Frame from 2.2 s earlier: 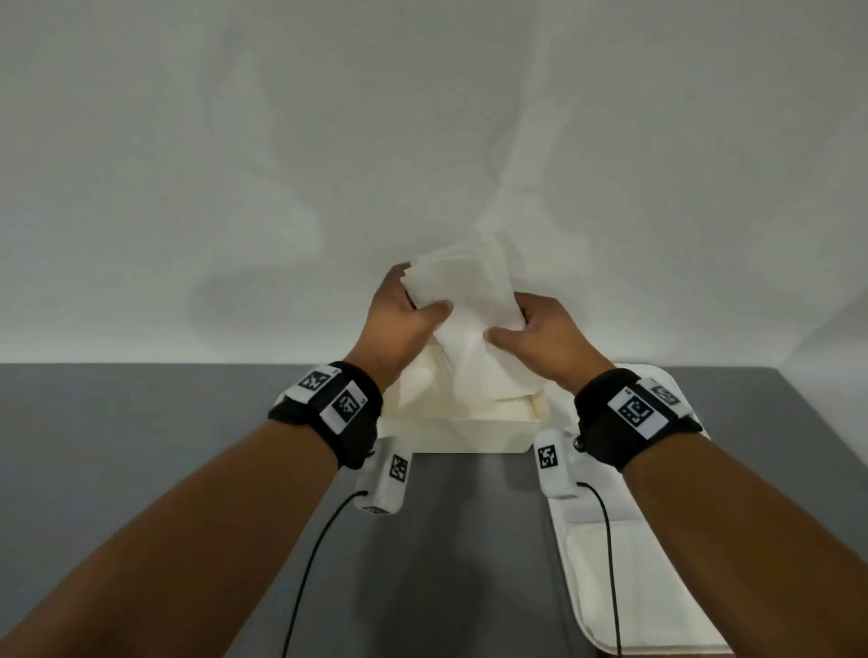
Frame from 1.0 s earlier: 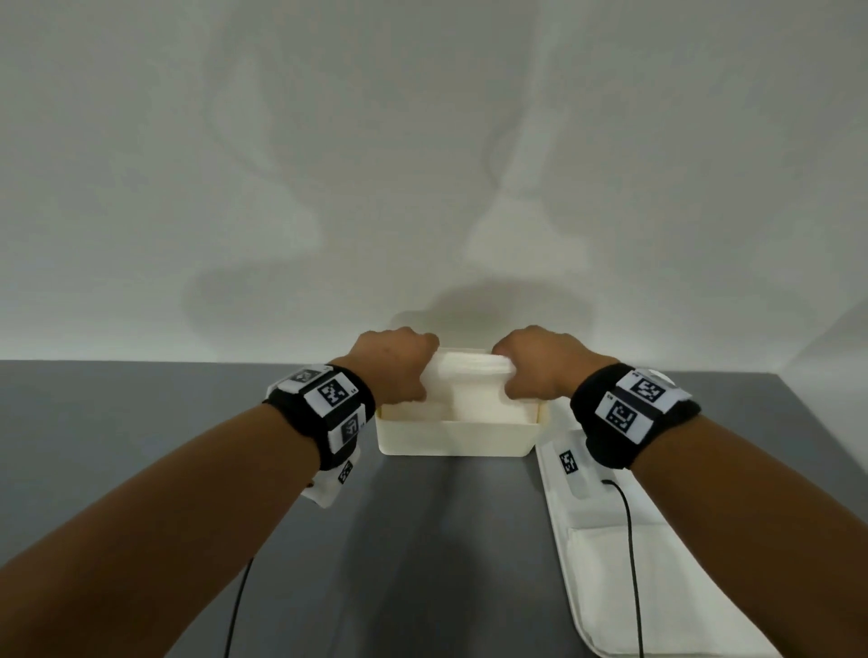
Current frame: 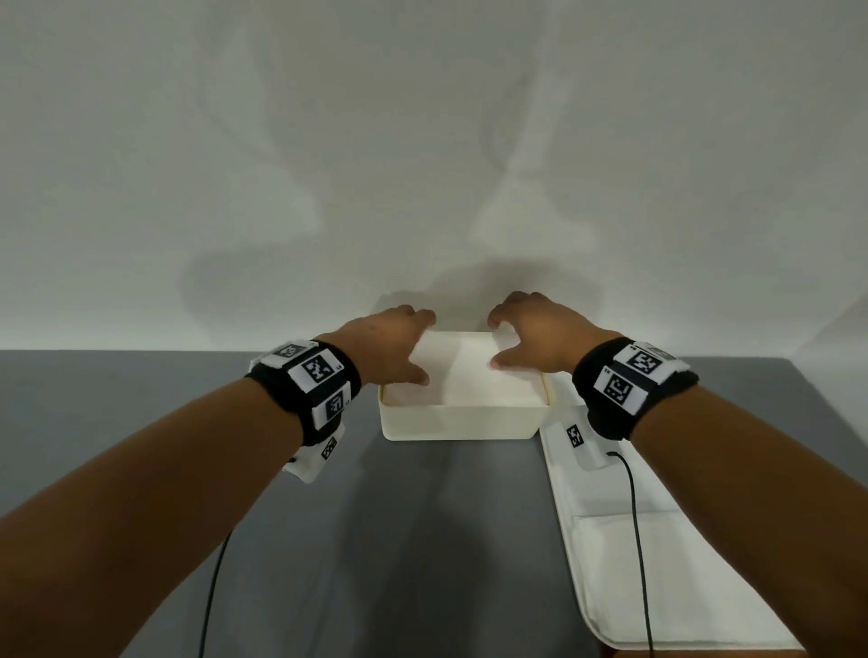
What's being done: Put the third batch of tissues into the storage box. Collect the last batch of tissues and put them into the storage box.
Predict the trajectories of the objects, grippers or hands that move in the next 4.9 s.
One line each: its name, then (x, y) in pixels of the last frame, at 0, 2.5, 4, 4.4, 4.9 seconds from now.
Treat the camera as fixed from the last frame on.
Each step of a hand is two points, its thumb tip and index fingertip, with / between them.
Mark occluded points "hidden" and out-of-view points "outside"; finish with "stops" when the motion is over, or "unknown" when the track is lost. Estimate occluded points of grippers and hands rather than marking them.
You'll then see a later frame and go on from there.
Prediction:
stack of white tissues: (462, 374) (458, 404) stops
stack of white tissues: (665, 577) hidden outside outside outside

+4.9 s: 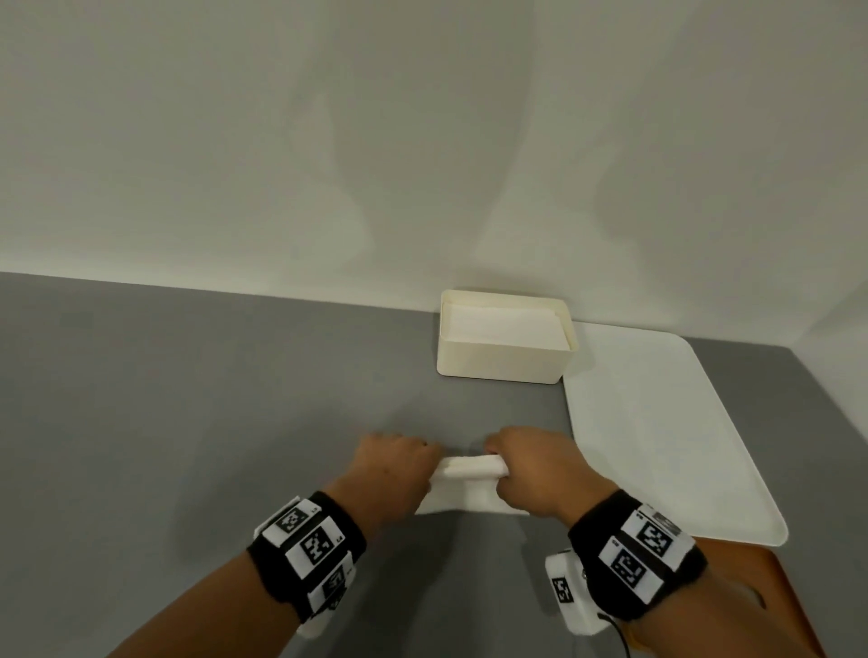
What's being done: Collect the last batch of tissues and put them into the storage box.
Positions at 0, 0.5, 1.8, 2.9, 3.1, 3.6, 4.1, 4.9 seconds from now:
stack of white tissues: (468, 486) (519, 340) (512, 281) (513, 267) (513, 251) (518, 262) (527, 272) (501, 307)
left hand: (428, 474)/(433, 452) (475, 377)/(472, 356) (515, 255)/(506, 241) (515, 240)/(509, 233) (514, 239)/(506, 226) (519, 255)/(506, 240) (485, 284)/(489, 262) (472, 304)/(474, 273)
right hand: (505, 479)/(493, 468) (551, 329)/(552, 307) (511, 262)/(516, 241) (521, 266)/(522, 242) (520, 253)/(524, 233) (525, 247)/(531, 231) (571, 257)/(600, 227) (539, 306)/(532, 299)

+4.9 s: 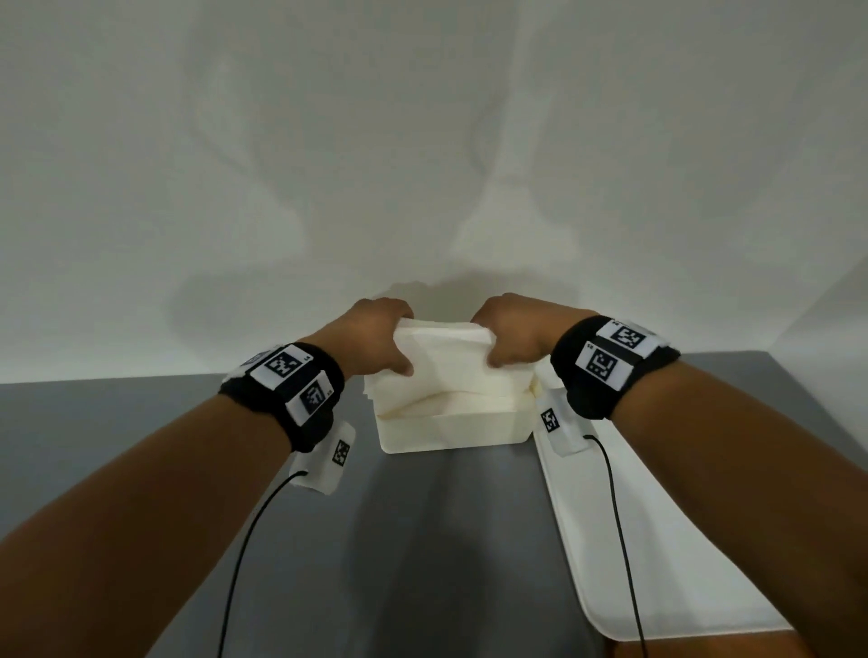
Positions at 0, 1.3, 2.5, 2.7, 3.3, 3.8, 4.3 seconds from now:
stack of white tissues: (448, 366) (463, 376) (462, 320) (461, 308) (464, 302) (465, 303) (478, 298)
left hand: (411, 368)/(410, 327) (427, 364)/(432, 348) (447, 324)/(443, 308) (453, 289)/(448, 284) (465, 284)/(453, 263) (469, 296)/(457, 279) (446, 316)/(445, 291)
right hand: (493, 361)/(484, 351) (508, 360)/(502, 356) (495, 296)/(494, 282) (475, 262)/(484, 209) (475, 299)/(470, 266) (476, 313)/(469, 282) (486, 316)/(483, 297)

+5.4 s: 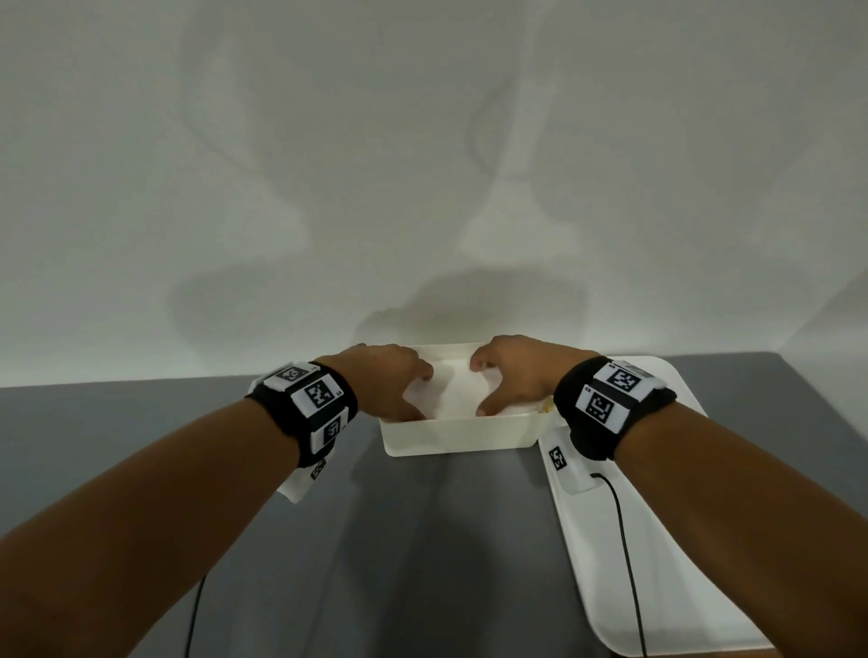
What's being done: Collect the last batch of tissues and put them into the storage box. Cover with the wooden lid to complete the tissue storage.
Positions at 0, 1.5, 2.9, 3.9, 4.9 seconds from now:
stack of white tissues: (453, 391) (439, 552) stops
cream rectangular storage box: (464, 417) (439, 564) (288, 621) (428, 632) (452, 649)
slotted wooden lid: hidden outside outside (411, 569) (448, 574)
left hand: (427, 418)/(428, 376) (323, 560)/(332, 582) outside/(414, 528) outside/(356, 524) outside/(352, 500)
right hand: (479, 413)/(474, 368) outside outside/(413, 565) outside/(401, 488) (472, 558)/(449, 550)

